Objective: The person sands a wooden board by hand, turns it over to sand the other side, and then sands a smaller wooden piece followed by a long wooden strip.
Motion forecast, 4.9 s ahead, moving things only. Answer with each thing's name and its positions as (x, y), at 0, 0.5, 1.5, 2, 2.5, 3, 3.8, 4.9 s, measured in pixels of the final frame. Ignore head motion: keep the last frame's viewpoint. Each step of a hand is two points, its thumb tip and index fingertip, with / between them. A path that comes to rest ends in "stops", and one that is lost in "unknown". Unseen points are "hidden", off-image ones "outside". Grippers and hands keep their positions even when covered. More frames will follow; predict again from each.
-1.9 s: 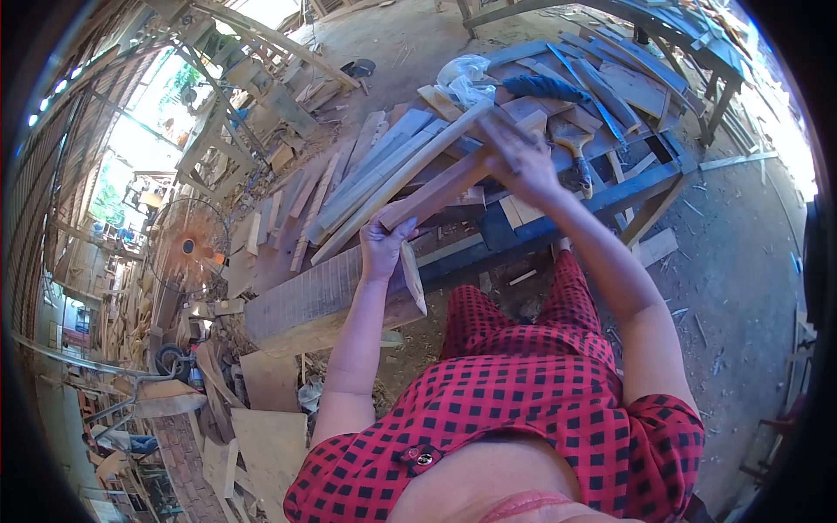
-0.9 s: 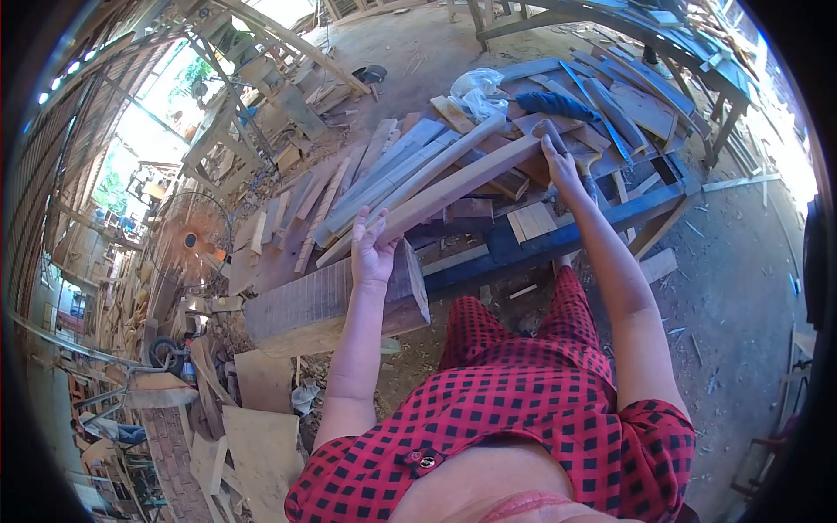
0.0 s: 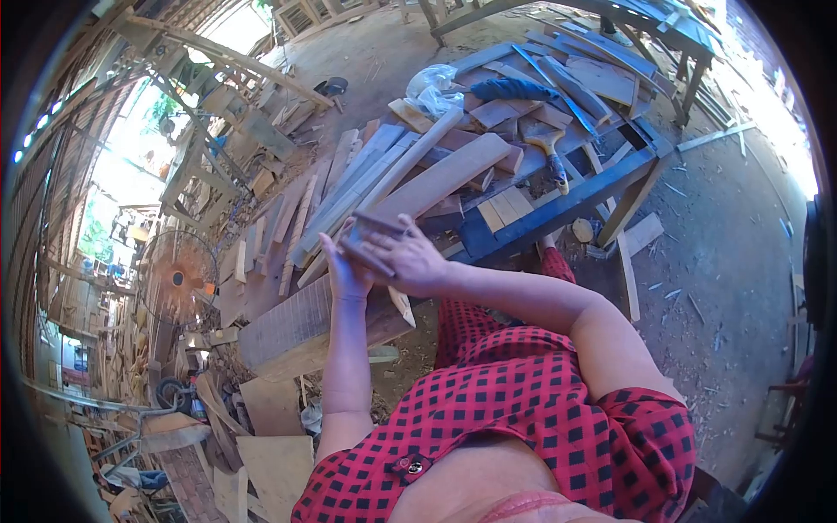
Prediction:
sanding block: (373, 243) (490, 144) (499, 138) (369, 252) (499, 154) (359, 241) (447, 164) (376, 225)
right hand: (371, 275)/(351, 239) (472, 163)/(476, 131) (479, 155)/(484, 125) (375, 286)/(353, 249) (477, 176)/(480, 139) (361, 277)/(338, 240) (427, 187)/(430, 150) (372, 257)/(357, 217)

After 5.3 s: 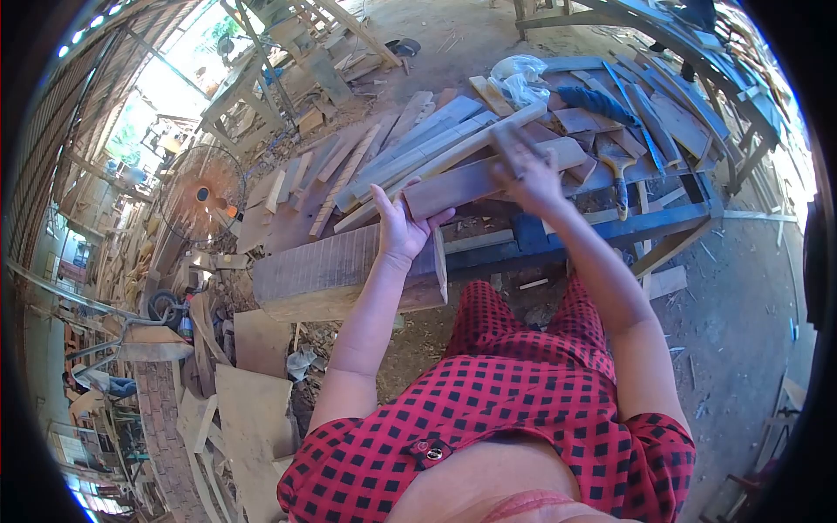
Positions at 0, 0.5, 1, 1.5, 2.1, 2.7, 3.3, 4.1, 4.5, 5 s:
sanding block: (515, 152) (513, 156) (532, 160) (470, 186) (585, 145) (457, 181) (516, 161) (577, 150) (432, 209) (582, 139)
right hand: (494, 170)/(498, 132) (491, 174)/(503, 147) (524, 175)/(528, 140) (455, 215)/(450, 175) (569, 148)/(579, 128) (449, 209)/(443, 169) (491, 184)/(502, 143) (554, 162)/(568, 140) (429, 241)/(425, 205) (563, 144)/(577, 134)

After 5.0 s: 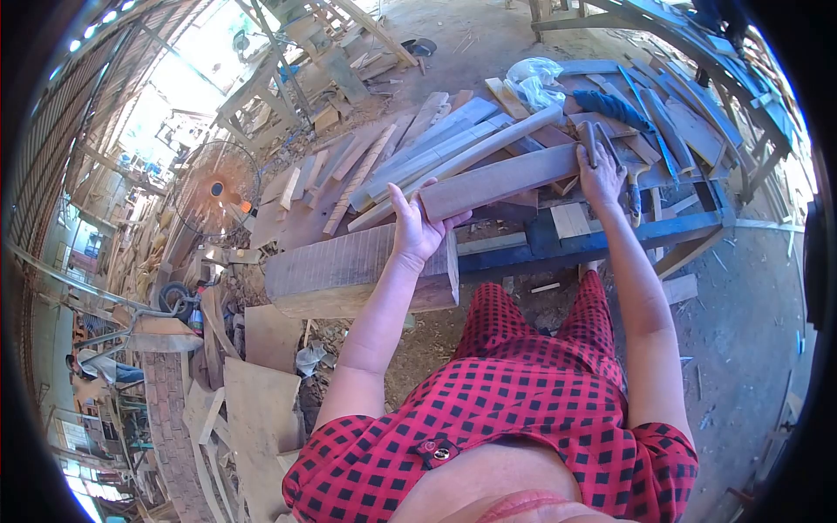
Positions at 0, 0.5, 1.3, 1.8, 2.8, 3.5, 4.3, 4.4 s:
sanding block: (596, 144) (466, 190) (448, 218) (601, 154) (598, 147) (558, 165) (495, 170) (541, 149)
right hand: (578, 149)/(592, 139) (458, 220)/(449, 181) (446, 246)/(439, 210) (587, 163)/(597, 147) (579, 152)/(594, 137) (542, 187)/(546, 157) (482, 194)/(481, 158) (522, 167)/(529, 137)

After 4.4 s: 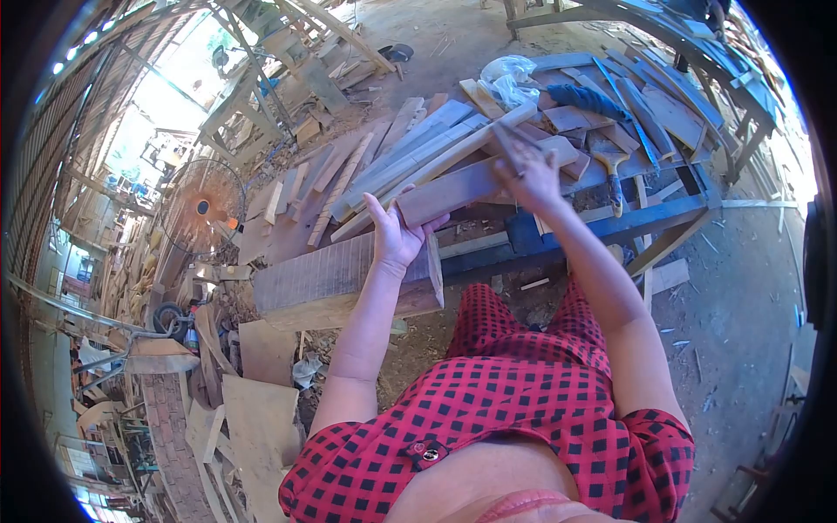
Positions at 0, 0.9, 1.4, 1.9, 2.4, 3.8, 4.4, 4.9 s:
sanding block: (515, 146) (482, 193) (528, 161) (507, 161) (503, 163) (501, 184) (480, 187) (532, 153)
right hand: (497, 166)/(502, 135) (477, 217)/(472, 178) (511, 181)/(521, 148) (491, 185)/(492, 145) (484, 187)/(489, 149) (491, 213)/(489, 175) (468, 213)/(469, 171) (516, 172)/(526, 146)

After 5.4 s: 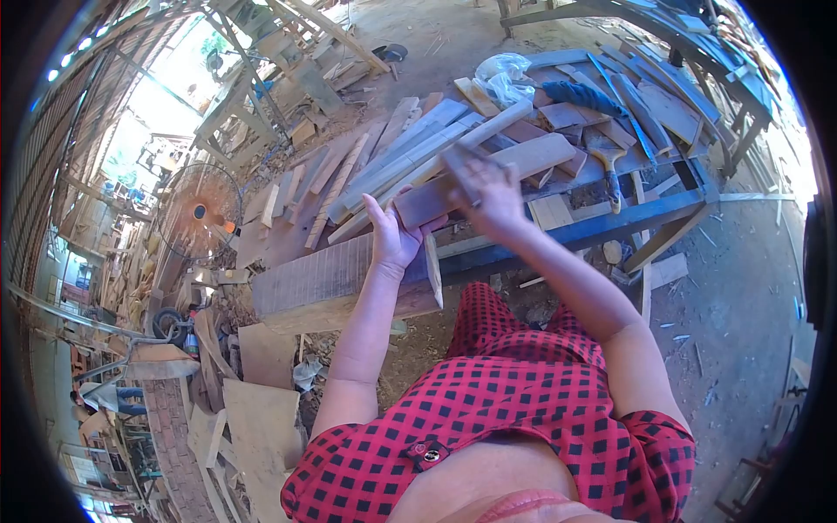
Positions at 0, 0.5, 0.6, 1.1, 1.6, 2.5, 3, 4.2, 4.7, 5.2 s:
sanding block: (467, 171) (551, 134) (566, 132) (423, 224) (564, 145) (561, 135) (432, 211) (522, 150) (443, 199) (550, 157)
right hand: (453, 197)/(449, 156) (534, 146)/(552, 131) (546, 142)/(564, 130) (426, 258)/(417, 220) (545, 158)/(558, 142) (544, 147)/(558, 133) (431, 245)/(421, 208) (508, 170)/(512, 141) (433, 232)/(428, 188) (536, 173)/(543, 146)

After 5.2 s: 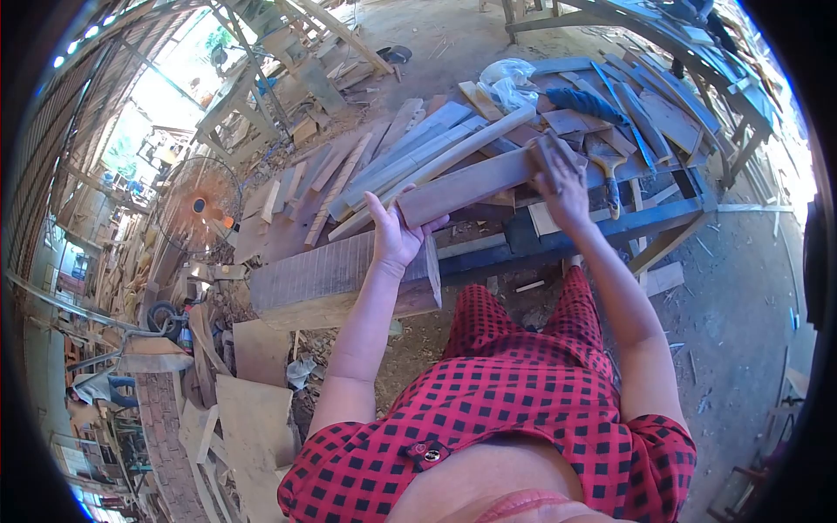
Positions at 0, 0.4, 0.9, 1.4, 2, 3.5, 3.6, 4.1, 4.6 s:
sanding block: (552, 162) (472, 186) (543, 142) (442, 197) (570, 152) (430, 210) (446, 197) (552, 144) (476, 197)
right hand: (538, 177)/(546, 151) (456, 210)/(456, 173) (525, 153)/(535, 129) (433, 228)/(428, 187) (552, 160)/(565, 144) (428, 238)/(421, 206) (439, 227)/(429, 190) (531, 155)/(543, 137) (470, 228)/(464, 191)

